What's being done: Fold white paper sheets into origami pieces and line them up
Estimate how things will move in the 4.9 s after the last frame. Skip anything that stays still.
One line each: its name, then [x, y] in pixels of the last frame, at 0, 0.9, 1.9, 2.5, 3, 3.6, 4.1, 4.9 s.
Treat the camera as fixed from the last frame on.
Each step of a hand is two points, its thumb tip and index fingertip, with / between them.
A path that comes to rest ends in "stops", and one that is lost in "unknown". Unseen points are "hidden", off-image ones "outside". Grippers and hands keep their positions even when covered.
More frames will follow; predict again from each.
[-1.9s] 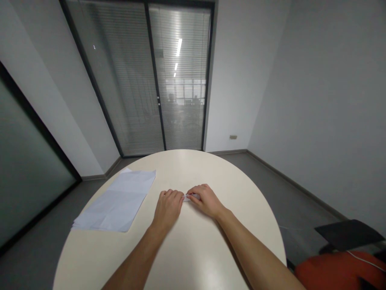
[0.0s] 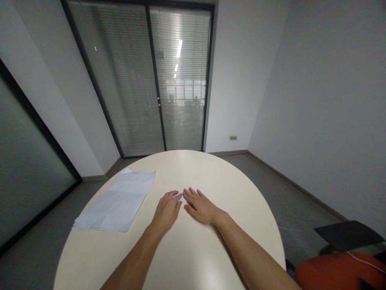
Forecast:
small folded white paper: [183, 199] [183, 197] [183, 197] [184, 196] [187, 194] [214, 167] [220, 168] [224, 169]
left hand: [179, 201]/[183, 194] [179, 198]/[182, 196] [180, 201]/[182, 194] [178, 200]/[181, 191] [175, 195]/[179, 194] [176, 199]/[177, 189] [176, 199]/[178, 191] [147, 195]/[142, 186]
right hand: [186, 206]/[182, 193] [189, 199]/[184, 197] [191, 199]/[187, 196] [191, 201]/[187, 190] [197, 192]/[194, 193] [226, 176]/[222, 169] [228, 181]/[222, 175] [215, 179]/[211, 175]

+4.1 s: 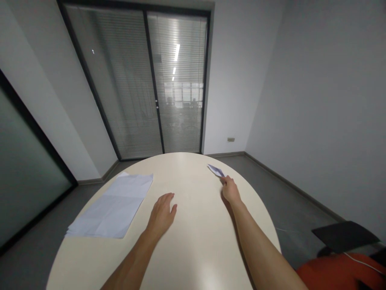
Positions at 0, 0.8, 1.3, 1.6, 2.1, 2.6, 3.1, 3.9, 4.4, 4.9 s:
white paper sheet: [115, 205] [115, 205] [112, 204] [113, 204] [128, 198] [190, 207] [189, 224] [183, 212] [182, 208] [182, 207]
left hand: [173, 204]/[175, 195] [143, 199]/[139, 191] [140, 197]/[137, 197] [138, 195]/[138, 199] [152, 192]/[152, 196] [195, 223]/[197, 227] [185, 218]/[187, 202] [181, 209]/[180, 197] [178, 210]/[175, 196] [180, 210]/[175, 196]
right hand: [225, 184]/[219, 178] [212, 183]/[209, 179] [208, 186]/[205, 182] [206, 187]/[202, 185] [203, 187]/[200, 183] [192, 196]/[190, 190] [193, 197]/[193, 187] [192, 196]/[193, 186] [198, 193]/[203, 183] [193, 199]/[196, 188]

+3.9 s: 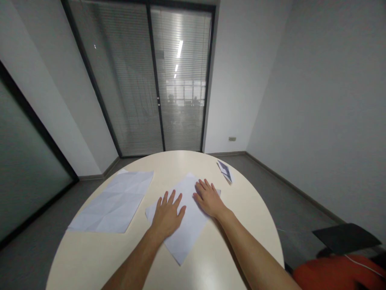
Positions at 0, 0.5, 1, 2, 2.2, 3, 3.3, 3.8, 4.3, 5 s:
white paper sheet: [185, 209] [184, 206] [184, 205] [181, 198] [181, 198] [185, 195] [184, 195] [182, 194] [184, 190] [183, 189]
left hand: [183, 207]/[182, 195] [180, 208]/[176, 194] [182, 208]/[176, 193] [179, 203]/[174, 193] [180, 207]/[179, 195] [186, 212]/[183, 195] [184, 210]/[183, 196] [180, 205]/[178, 194] [184, 209]/[184, 197] [185, 213]/[182, 195]
right hand: [194, 194]/[195, 184] [200, 191]/[206, 181] [196, 197]/[198, 186] [187, 206]/[183, 197] [189, 202]/[185, 193] [187, 204]/[186, 192] [189, 203]/[186, 191] [188, 207]/[183, 196] [190, 202]/[186, 194] [190, 218]/[185, 200]

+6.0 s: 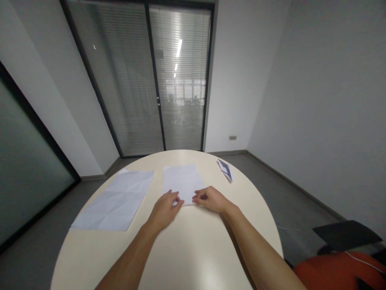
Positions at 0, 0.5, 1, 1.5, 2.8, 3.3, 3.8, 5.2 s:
white paper sheet: [182, 186] [183, 186] [184, 186] [184, 188] [187, 185] [185, 183] [185, 185] [183, 195]
left hand: [182, 201]/[181, 200] [177, 199]/[179, 199] [174, 193]/[175, 193] [172, 192]/[172, 187] [167, 189]/[163, 181] [165, 188]/[161, 180] [167, 188]/[162, 181] [182, 208]/[180, 193]
right hand: [194, 201]/[194, 205] [196, 192]/[198, 197] [203, 189]/[199, 184] [203, 185]/[200, 177] [205, 179]/[207, 170] [204, 182]/[206, 171] [204, 182]/[206, 172] [184, 203]/[181, 191]

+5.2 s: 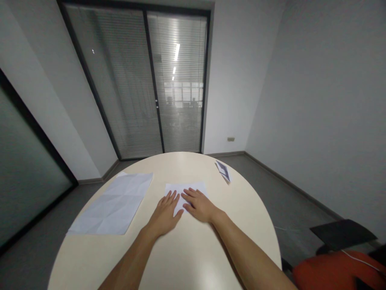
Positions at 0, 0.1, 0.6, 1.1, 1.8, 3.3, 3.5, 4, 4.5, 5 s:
white paper sheet: [183, 197] [183, 198] [183, 202] [186, 205] [184, 202] [182, 195] stops
left hand: [181, 210]/[180, 195] [181, 210]/[179, 196] [183, 211]/[183, 204] [183, 212]/[180, 196] [180, 206]/[175, 192] [182, 206]/[176, 194] [182, 206]/[177, 195] [182, 208]/[184, 200] stops
right hand: [184, 205]/[180, 194] [185, 204]/[184, 192] [187, 203]/[183, 193] [191, 198]/[192, 186] [191, 200]/[191, 188] [191, 207]/[188, 193] [191, 207]/[187, 196] [191, 206]/[188, 195] stops

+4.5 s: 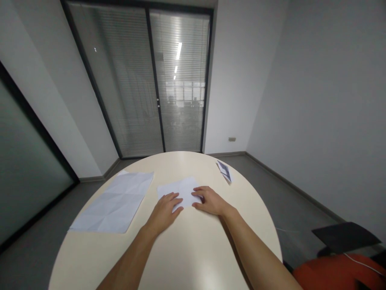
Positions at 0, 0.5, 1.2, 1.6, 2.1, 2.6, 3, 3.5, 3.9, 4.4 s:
left hand: [181, 207]/[183, 200] [181, 208]/[183, 199] [181, 207]/[184, 199] [179, 208]/[184, 203] [180, 206]/[184, 201] [180, 206]/[183, 199] [181, 204]/[184, 197] [177, 202]/[181, 201] [171, 194]/[172, 191] [171, 189]/[168, 185]
right hand: [193, 205]/[192, 194] [193, 206]/[191, 194] [192, 204]/[190, 195] [191, 205]/[188, 196] [191, 206]/[187, 199] [191, 205]/[187, 199] [190, 204]/[187, 199] [193, 204]/[190, 197] [199, 189]/[198, 190] [202, 183]/[201, 182]

